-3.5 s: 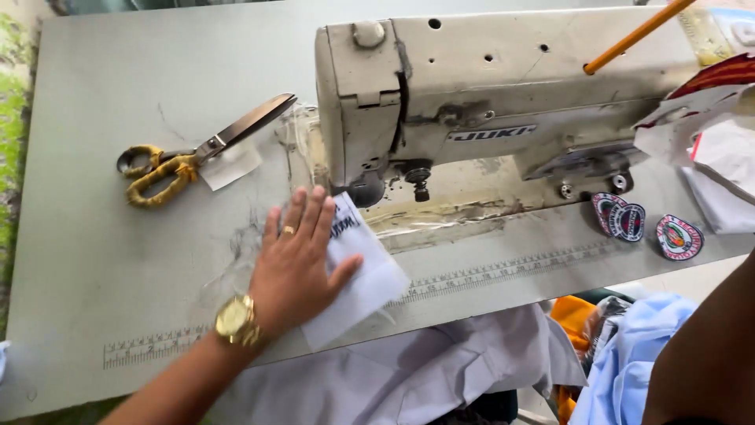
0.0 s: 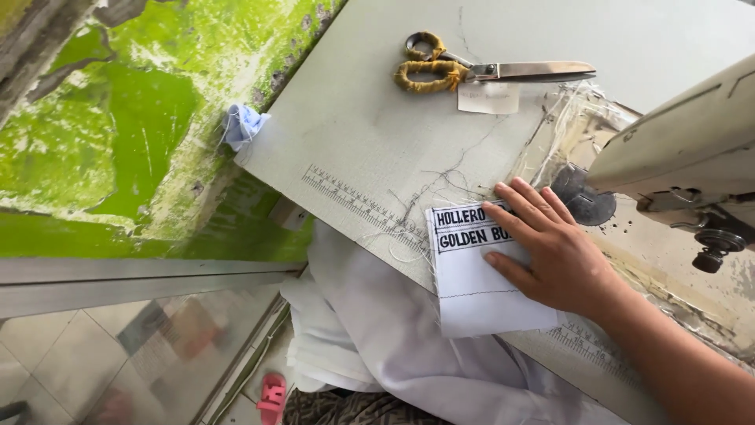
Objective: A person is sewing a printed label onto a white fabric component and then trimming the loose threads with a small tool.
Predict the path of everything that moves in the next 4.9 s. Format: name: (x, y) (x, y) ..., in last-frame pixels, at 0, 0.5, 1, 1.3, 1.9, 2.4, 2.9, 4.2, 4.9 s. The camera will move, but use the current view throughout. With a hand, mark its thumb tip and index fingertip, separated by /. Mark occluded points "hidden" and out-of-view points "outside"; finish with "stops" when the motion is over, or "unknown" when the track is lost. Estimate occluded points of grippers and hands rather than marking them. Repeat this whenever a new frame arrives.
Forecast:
white fabric name label with black lettering: (493, 269) (496, 279) (490, 271) (490, 271) (480, 273) (431, 225) (442, 227) (502, 233) (521, 246)
small black thread snips: hidden hidden hidden (411, 286) (596, 306) (514, 238) (515, 232) (592, 236) (593, 243)
right hand: (488, 262)/(486, 207) (493, 261)/(497, 201) (467, 337)/(457, 297) outside/(454, 380) (600, 312)/(571, 296) (503, 248)/(512, 244) (505, 237)/(512, 228) (570, 243)/(579, 213) (570, 242)/(581, 221)

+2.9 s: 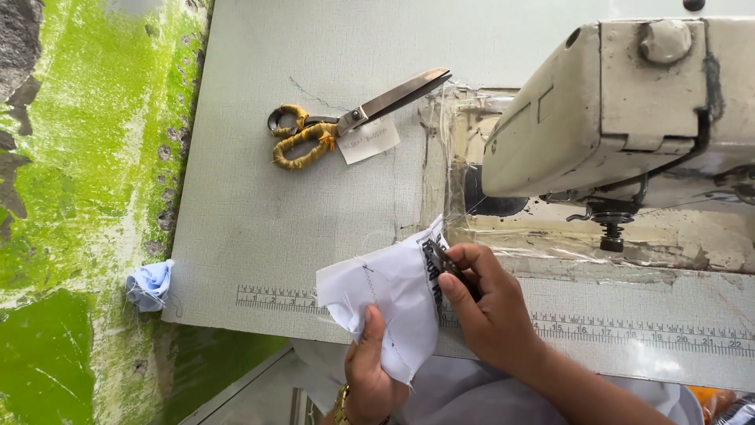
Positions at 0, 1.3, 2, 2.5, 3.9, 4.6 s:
white fabric name label with black lettering: (385, 297) (435, 290) (458, 292) (458, 295) (468, 296) (467, 297)
small black thread snips: (452, 267) (517, 245) (520, 251) (505, 245) stops
left hand: (368, 309)/(386, 278) (435, 246)/(443, 242) (457, 236)/(465, 246) (458, 236)/(465, 249) (469, 240)/(475, 251) (470, 239)/(477, 255)
right hand: (445, 279)/(449, 262) (503, 258)/(496, 227) (501, 260)/(501, 235) (497, 246)/(498, 230) (509, 248)/(513, 238) (508, 252)/(511, 237)

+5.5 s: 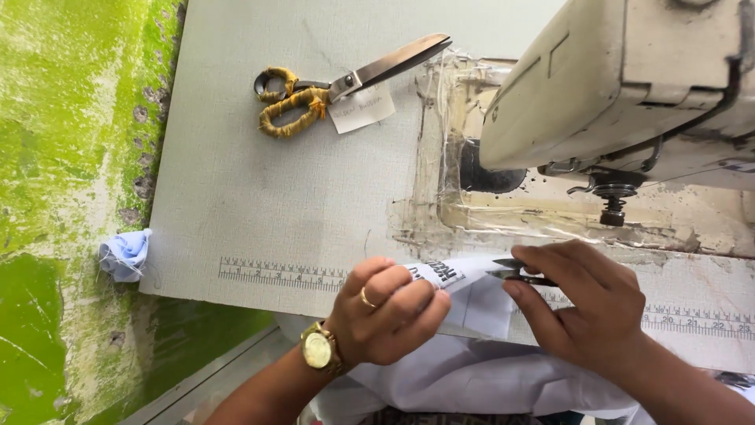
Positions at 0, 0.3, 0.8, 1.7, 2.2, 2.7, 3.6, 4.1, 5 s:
white fabric name label with black lettering: (464, 289) (460, 295) (462, 302) (454, 288) (446, 281) (438, 279) stops
small black thread snips: (521, 273) (515, 282) (502, 275) (524, 263) (510, 272) (505, 269) (502, 269) (496, 267) (496, 270)
left hand: (440, 293)/(444, 291) (433, 301)/(441, 300) (437, 297)/(445, 294) (480, 276)/(462, 231) (489, 266)/(468, 215) (494, 280)/(468, 207) stops
right hand: (507, 279)/(518, 251) (495, 290)/(507, 263) (487, 285)/(494, 259) (511, 278)/(513, 243) (515, 283)/(510, 254) (508, 281)/(502, 253) (508, 279)/(500, 251) (509, 278)/(493, 255) (510, 279)/(493, 258)

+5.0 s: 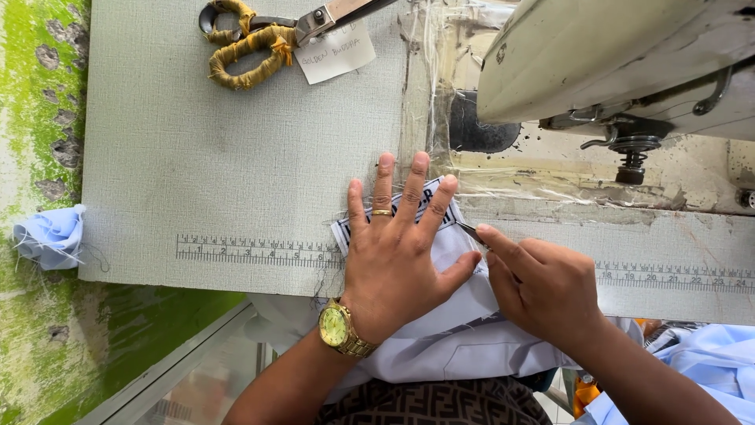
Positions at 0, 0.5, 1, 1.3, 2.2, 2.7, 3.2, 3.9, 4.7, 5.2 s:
right hand: (498, 251)/(482, 230) (500, 250)/(480, 232) (499, 251)/(483, 235) (496, 250)/(479, 232) (500, 250)/(485, 231) (494, 248)/(478, 230) (494, 249)/(479, 230) (495, 248)/(480, 228) (501, 254)/(498, 226) (499, 252)/(493, 227)

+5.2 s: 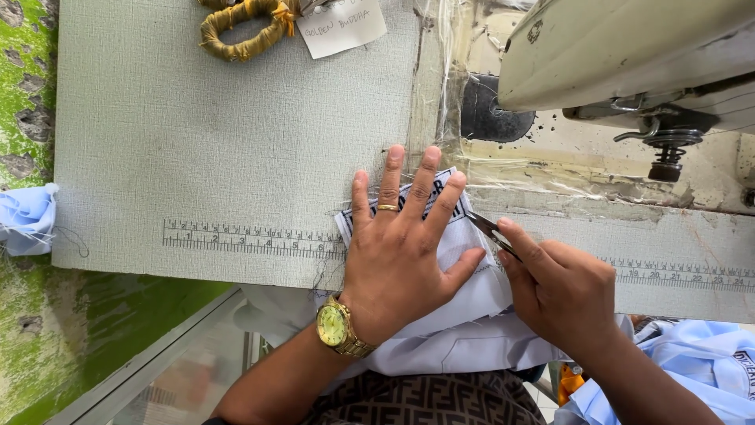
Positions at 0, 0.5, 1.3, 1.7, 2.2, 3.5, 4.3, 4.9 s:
white fabric name label with black lettering: (426, 254) (428, 255) (436, 260) (425, 277) (510, 251) (533, 222) stops
small black thread snips: (497, 237) (506, 237) (533, 258) (490, 287) (503, 266) (491, 278) stops
left hand: (485, 253)/(462, 175) (486, 253)/(462, 174) (459, 222)/(411, 146) (403, 231)/(392, 190) (444, 255)/(455, 250) (467, 276)/(474, 267) (469, 274)/(474, 259) (470, 276)/(474, 259)
right hand: (508, 252)/(504, 226) (514, 252)/(510, 227) (564, 274)/(554, 251) (473, 299)/(475, 262) (484, 276)/(498, 250) (486, 289)/(507, 296) stops

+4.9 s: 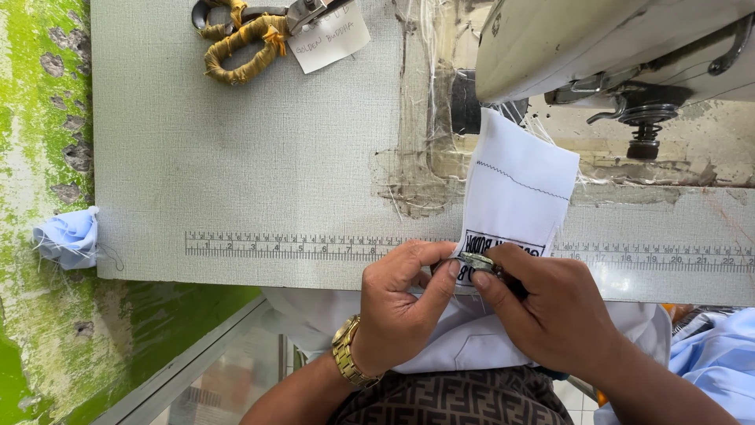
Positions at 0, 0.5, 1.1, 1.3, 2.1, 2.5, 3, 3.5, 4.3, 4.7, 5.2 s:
white fabric name label with black lettering: (516, 205) (511, 207) (518, 208) (517, 207) (524, 213) (522, 212) (518, 211) (520, 214) (515, 218) stops

